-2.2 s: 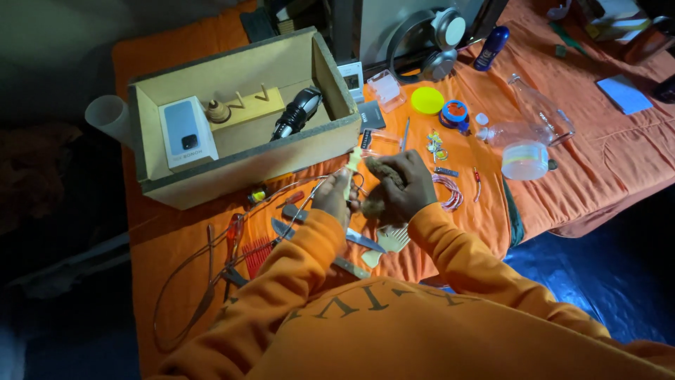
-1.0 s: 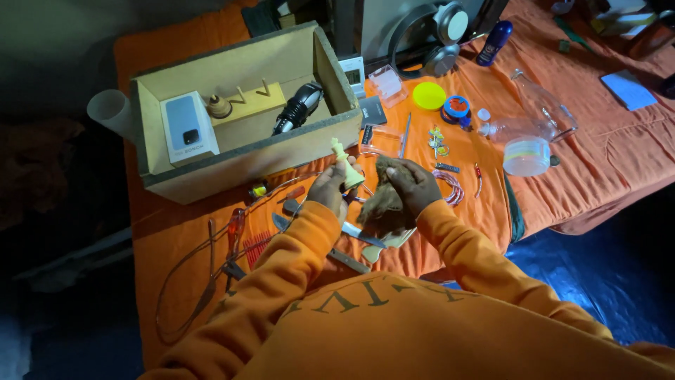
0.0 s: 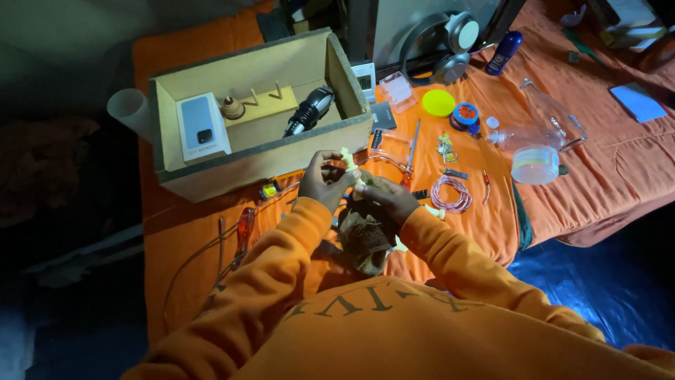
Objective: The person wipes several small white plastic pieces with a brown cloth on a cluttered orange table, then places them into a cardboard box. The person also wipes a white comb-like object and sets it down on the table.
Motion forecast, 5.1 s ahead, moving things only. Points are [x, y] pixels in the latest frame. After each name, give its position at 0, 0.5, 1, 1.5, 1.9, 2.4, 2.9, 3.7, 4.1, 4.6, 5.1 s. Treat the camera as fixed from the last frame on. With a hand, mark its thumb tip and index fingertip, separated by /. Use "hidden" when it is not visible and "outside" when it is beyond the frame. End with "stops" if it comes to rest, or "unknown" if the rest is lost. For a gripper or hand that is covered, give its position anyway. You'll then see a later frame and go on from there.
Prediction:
white chess king: [352, 169] [346, 166] [271, 118] [239, 77] [241, 83] [245, 90] [250, 87] [250, 87] [252, 90] [249, 84] [251, 91]
brown cloth: [366, 232] [370, 220] [354, 231] [349, 228] [353, 227] stops
left hand: [353, 170]/[341, 154] [336, 156]/[333, 150] [253, 106]/[248, 101] [228, 61]/[224, 60] [235, 71]/[229, 69] [240, 79]/[234, 72] [253, 78]/[239, 78] [253, 99]/[246, 87] stops
right hand: [356, 188]/[359, 184] [344, 191]/[356, 179] [330, 181]/[344, 184] [346, 187]/[343, 193] [350, 188]/[346, 194] [352, 188]/[348, 194] stops

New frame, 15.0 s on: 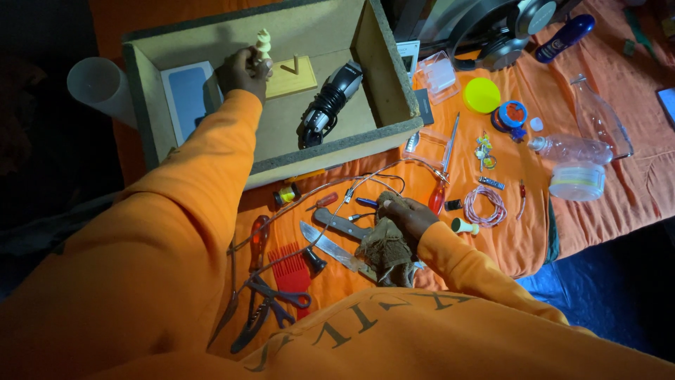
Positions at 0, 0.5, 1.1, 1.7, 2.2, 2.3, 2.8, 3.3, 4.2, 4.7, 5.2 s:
white chess king: [264, 46] [259, 46] [252, 50] [275, 39] [279, 52] [279, 55] [278, 62] [282, 59] [291, 52] stops
brown cloth: [386, 249] [386, 249] [385, 248] [387, 248] [390, 249] [390, 249] [390, 248] [390, 248] [396, 248] [400, 250] [422, 255]
left hand: [265, 65]/[257, 54] [263, 63]/[254, 55] [266, 58]/[257, 54] [281, 41]/[268, 33] [274, 58]/[272, 40] [278, 58]/[273, 42] [273, 46]/[272, 45] [278, 43]/[274, 40] [274, 39]/[266, 32] [356, 143]/[354, 155] [437, 243]/[417, 237]
right hand: [390, 203]/[383, 209] [391, 204]/[383, 205] [390, 203]/[382, 206] [391, 203]/[384, 208] [395, 205]/[386, 206] [395, 205]/[387, 210] [396, 204]/[387, 209] [396, 204]/[388, 209] [396, 204]/[386, 207] [412, 214]/[415, 211] [444, 239]/[446, 234]

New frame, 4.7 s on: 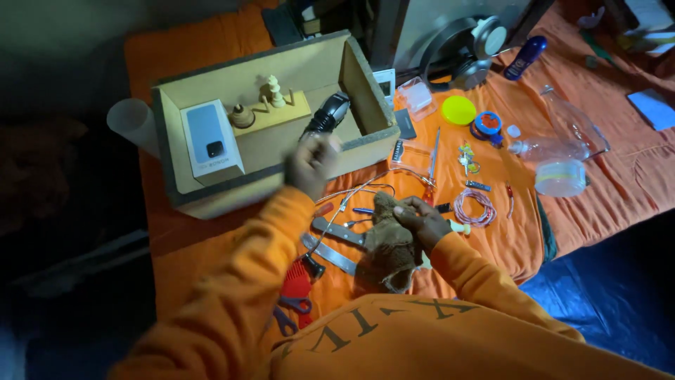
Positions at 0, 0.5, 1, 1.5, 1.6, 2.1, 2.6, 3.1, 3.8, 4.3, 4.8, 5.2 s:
brown cloth: [389, 245] [404, 240] [471, 269] [504, 261] [494, 258] [466, 245] [469, 222] [461, 230] [457, 232] [473, 230] [460, 232] [448, 231]
white chess rook: [460, 227] [460, 227] [460, 227] [460, 227] [460, 227] [455, 216] [431, 199] [428, 194] [428, 198] [433, 187] [429, 191] [425, 193]
left hand: [331, 144]/[331, 154] [413, 225]/[396, 223] [439, 257]/[426, 240] [394, 229]/[391, 226] [409, 225]/[408, 219] [444, 225]/[445, 207] [427, 203]/[422, 199] [420, 198]/[417, 195] [418, 190]/[419, 188] [423, 185]/[419, 180] [420, 191]/[419, 188] [415, 194]/[410, 193]
right hand: [396, 210]/[399, 208] [423, 225]/[426, 222] [460, 266]/[459, 246] [521, 222]/[504, 227] [497, 226]/[489, 230] [460, 217]/[469, 209] [476, 192]/[464, 191] [447, 210]/[439, 199] [443, 200]/[441, 190] [451, 200]/[448, 193] [448, 202]/[443, 190] [454, 195]/[456, 184]

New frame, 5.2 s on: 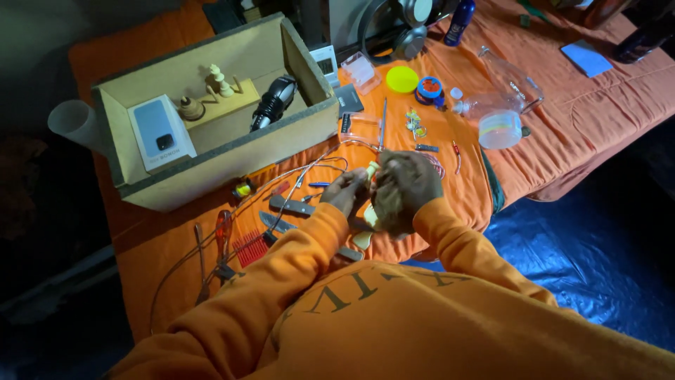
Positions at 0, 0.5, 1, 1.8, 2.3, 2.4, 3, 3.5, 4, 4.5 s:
brown cloth: [390, 201] [387, 210] [397, 206] [375, 218] [391, 220] [383, 217] [369, 221] [381, 229] [372, 234] [385, 217]
white chess rook: [371, 170] [372, 172] [374, 171] [358, 156] [359, 169] [358, 168] [345, 180] [276, 206] [260, 216] [309, 188]
black chess rook: [269, 239] [269, 239] [269, 239] [269, 239] [269, 239] [269, 239] [269, 239] [271, 230] [273, 223] [337, 175]
left hand: [364, 173]/[361, 172] [382, 180]/[372, 168] [380, 176]/[370, 162] [345, 165]/[348, 169] [346, 173]/[353, 175] [347, 173]/[353, 177] [336, 181]/[339, 179] [275, 204]/[277, 207] [286, 222]/[262, 221] [339, 180]/[326, 182]
right hand: [390, 164]/[392, 154] [374, 165]/[369, 154] [382, 162]/[382, 174] [361, 187]/[354, 170] [376, 190]/[370, 174] [373, 187]/[367, 171] [357, 186]/[350, 178] [364, 205]/[359, 197] [354, 209]/[349, 201] [369, 186]/[370, 170]

